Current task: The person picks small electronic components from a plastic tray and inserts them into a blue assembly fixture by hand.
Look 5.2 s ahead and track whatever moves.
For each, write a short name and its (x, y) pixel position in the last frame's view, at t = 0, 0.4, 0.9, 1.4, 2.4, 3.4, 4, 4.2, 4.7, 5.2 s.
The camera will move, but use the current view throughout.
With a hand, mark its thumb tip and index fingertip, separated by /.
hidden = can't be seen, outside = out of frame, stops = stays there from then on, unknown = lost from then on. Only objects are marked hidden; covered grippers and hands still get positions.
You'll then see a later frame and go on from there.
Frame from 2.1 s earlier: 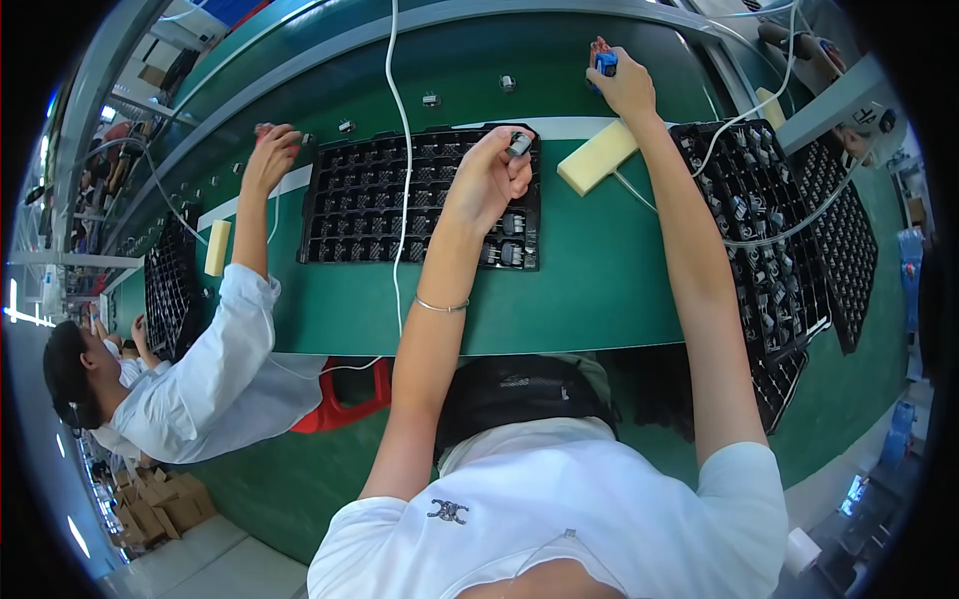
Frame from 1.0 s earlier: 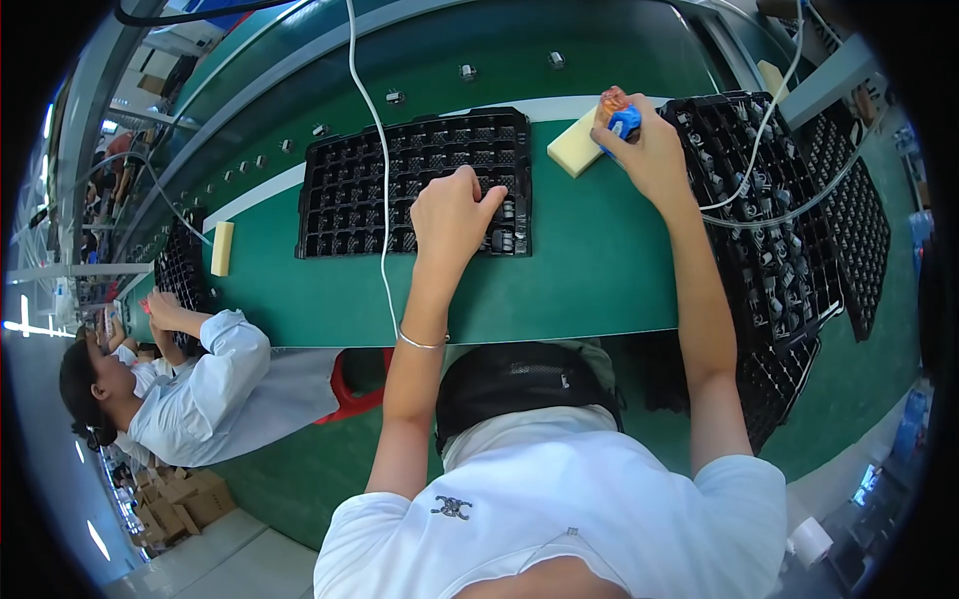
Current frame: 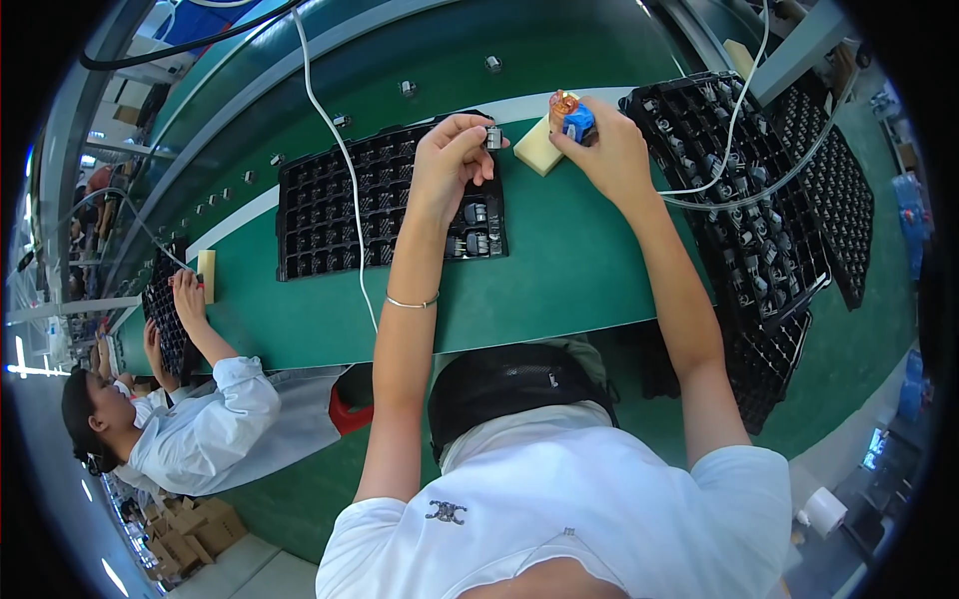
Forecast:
blue and orange assembly fixture: (574, 118) (577, 117) (566, 85) (558, 34) (597, 117) (579, 113) (563, 34) (559, 36) (558, 120) (566, 134)
small metal electronic component: (572, 132) (572, 130) (554, 94) (524, 89) (440, 80) stops
small metal electronic component: (493, 138) (487, 141) (466, 143) (476, 139) (559, 131) (571, 127) (546, 99) (537, 89) (511, 64) (511, 64)
small metal electronic component: (454, 247) (454, 247) (454, 247) (454, 247) (454, 247) (492, 127) (487, 132) (487, 132) (512, 135) (527, 149)
left hand: (482, 129)/(491, 129) (474, 131)/(494, 127) (463, 128)/(487, 131) (481, 129)/(487, 131) (468, 228)/(433, 238) (480, 117)/(487, 127) (488, 124)/(498, 120) (486, 125)/(494, 120) (521, 145)/(508, 137) (538, 161)/(522, 146)
right hand: (557, 133)/(577, 109) (560, 134)/(578, 109) (546, 97)/(563, 81) (541, 48)/(559, 33) (574, 119)/(578, 105) (557, 128)/(578, 104) (549, 48)/(567, 40) (546, 51)/(565, 44) (543, 108)/(544, 113) (553, 130)/(546, 127)

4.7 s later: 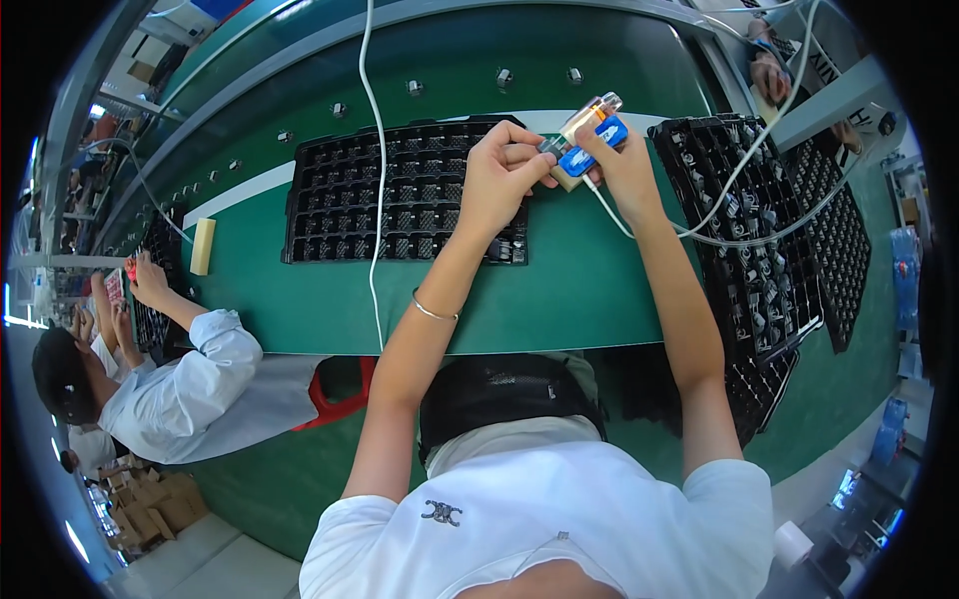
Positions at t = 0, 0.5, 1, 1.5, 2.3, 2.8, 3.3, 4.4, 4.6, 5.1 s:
blue and orange assembly fixture: (590, 139) (596, 154) (628, 140) (608, 137) (593, 62) (590, 62) (594, 158) (606, 138) (605, 138) (608, 124)
small metal electronic component: (553, 147) (562, 162) (601, 149) (604, 149) hidden hidden (516, 76) stops
small metal electronic component: (501, 250) (504, 238) (508, 226) (512, 214) (531, 150) (522, 139) (566, 172) (606, 150) (605, 150) (603, 135)
small metal electronic component: (501, 218) (501, 218) (501, 218) (501, 218) (501, 218) (501, 218) hidden (524, 152) (514, 138) (503, 144)
left hand: (551, 158)/(539, 148) (566, 175)/(552, 159) (498, 241)/(469, 246) (498, 209)/(491, 213) (527, 134)/(535, 143) (521, 141)/(520, 134) (564, 179)/(552, 164) (510, 140)/(507, 148) (502, 125)/(505, 131) (492, 125)/(507, 138)
right hand: (579, 125)/(577, 130) (585, 148)/(576, 144) (605, 141)/(620, 128) (587, 147)/(609, 127) (573, 74)/(594, 57) (570, 66)/(586, 59) (583, 150)/(576, 149) (586, 147)/(607, 126) (584, 147)/(605, 126) (583, 133)/(602, 112)

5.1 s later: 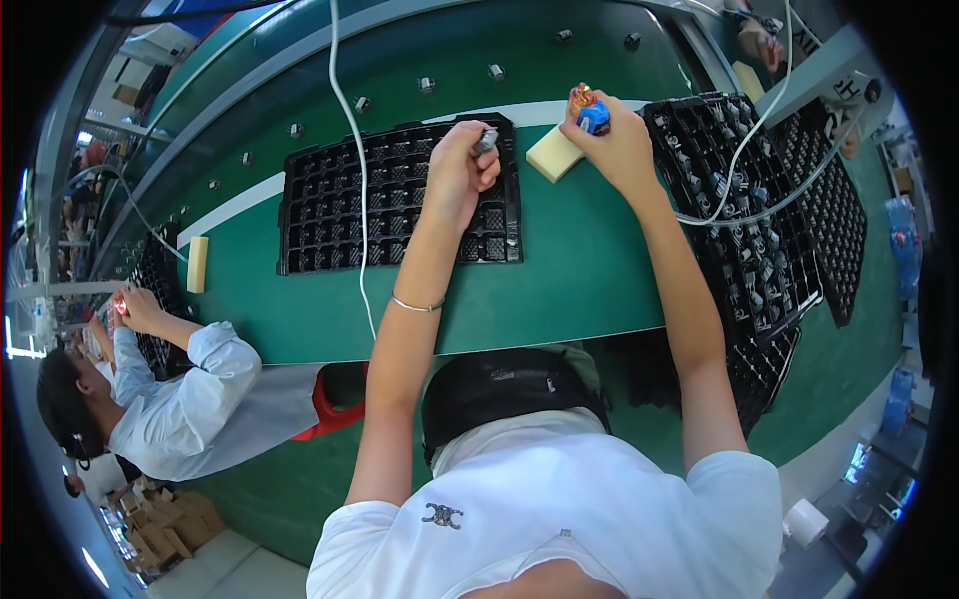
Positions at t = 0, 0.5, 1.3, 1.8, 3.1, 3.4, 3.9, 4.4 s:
blue and orange assembly fixture: (590, 112) (566, 48) (573, 139) (590, 126) (587, 117) (583, 106) (550, 46) hidden
black plastic compartment tray: (396, 196) (396, 196) (396, 196) (396, 196) (424, 218) (420, 225) (403, 221) (401, 223)
small metal electronic component: (586, 124) (555, 107) (492, 77) stops
small metal electronic component: (485, 141) (495, 138) (539, 153) (557, 138) (598, 134) (594, 119) (603, 100) (614, 75)
left hand: (473, 123)/(489, 135) (493, 135)/(495, 130) (540, 164)/(527, 153) (531, 159)/(517, 144) (481, 298)/(475, 252) (479, 306)/(473, 262) (507, 278)/(492, 233) (717, 94)/(711, 87)
right hand: (566, 124)/(584, 101) (549, 59)/(570, 51) (562, 134)/(558, 130) (576, 135)/(570, 135) (573, 132)/(587, 104) (569, 115)/(582, 91) (539, 63)/(557, 42) (549, 140)/(556, 117)

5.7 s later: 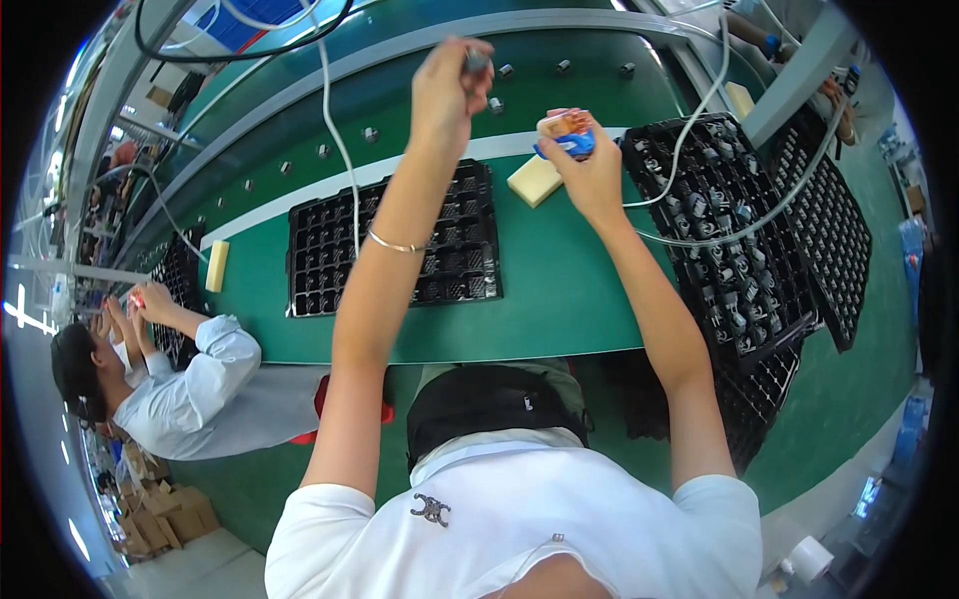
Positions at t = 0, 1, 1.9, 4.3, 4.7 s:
blue and orange assembly fixture: (566, 138) (533, 177) (562, 152) (565, 152) (547, 108)
small metal electronic component: (475, 61) (502, 184) (562, 163) (563, 163) hidden
left hand: (453, 39)/(486, 53) (523, 187)/(499, 166) (496, 183)/(504, 192) unknown
right hand: (542, 141)/(553, 122) (530, 165)/(514, 164) (551, 162)/(569, 143) (553, 166)/(570, 139) (531, 128)/(546, 102)

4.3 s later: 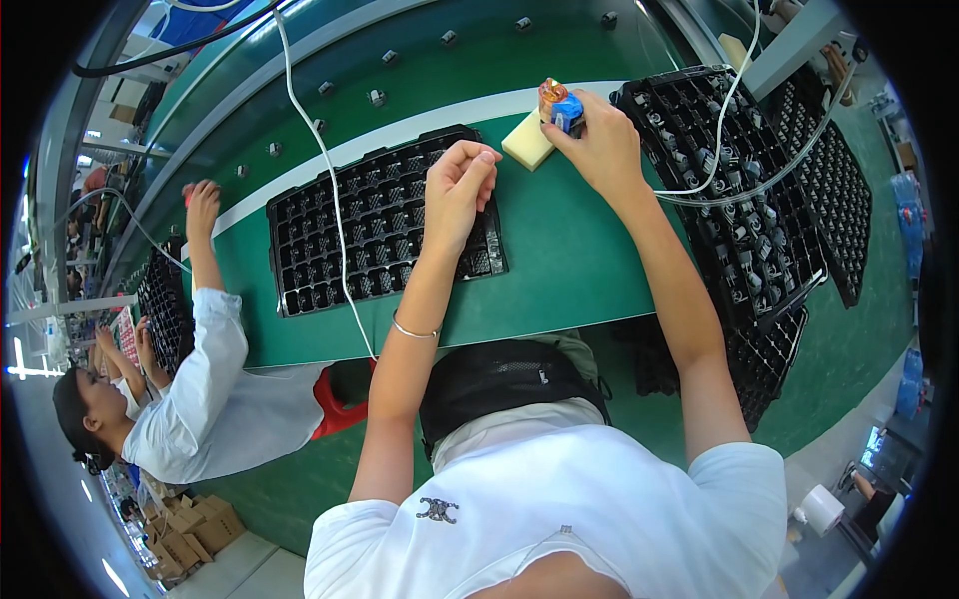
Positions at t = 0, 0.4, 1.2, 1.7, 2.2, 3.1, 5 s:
blue and orange assembly fixture: (562, 109) (537, 64) (489, 167) (538, 229) (560, 263) (560, 263) (765, 131)
black plastic compartment tray: (384, 223) (384, 223) (429, 235) (435, 210) (884, 319) (752, 367) (767, 367)
small metal electronic component: (559, 121) hidden hidden hidden hidden hidden (384, 94)
right hand: (549, 125)/(564, 96) (520, 87)/(533, 58) (494, 175)/(494, 151) (545, 238)/(535, 210) (841, 442)/(870, 406) (764, 425)/(753, 451) (659, 92)/(707, 63)

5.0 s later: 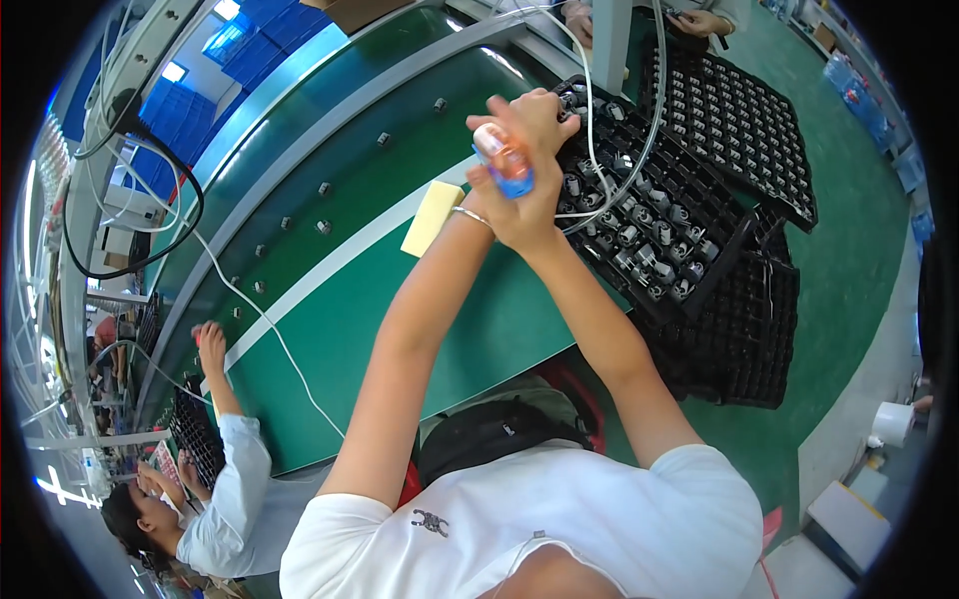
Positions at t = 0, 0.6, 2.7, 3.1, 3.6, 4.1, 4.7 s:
blue and orange assembly fixture: (505, 160) (422, 199) (414, 215) (412, 212) (414, 231) (412, 205) (410, 221)
small metal electronic component: hidden (417, 203) (434, 216) (432, 213) (414, 252) (565, 209) hidden
left hand: (579, 120)/(555, 117) (411, 211)/(413, 202) (381, 236)/(392, 238) (382, 236)/(392, 239) (417, 253)/(421, 247) (563, 221)/(561, 201) (608, 134)/(605, 126)
right hand: (462, 165)/(486, 113) (427, 181)/(431, 165) (428, 221)/(432, 189) (427, 219)/(431, 188) (417, 245)/(418, 225) (413, 214)/(415, 188) (406, 237)/(405, 207)

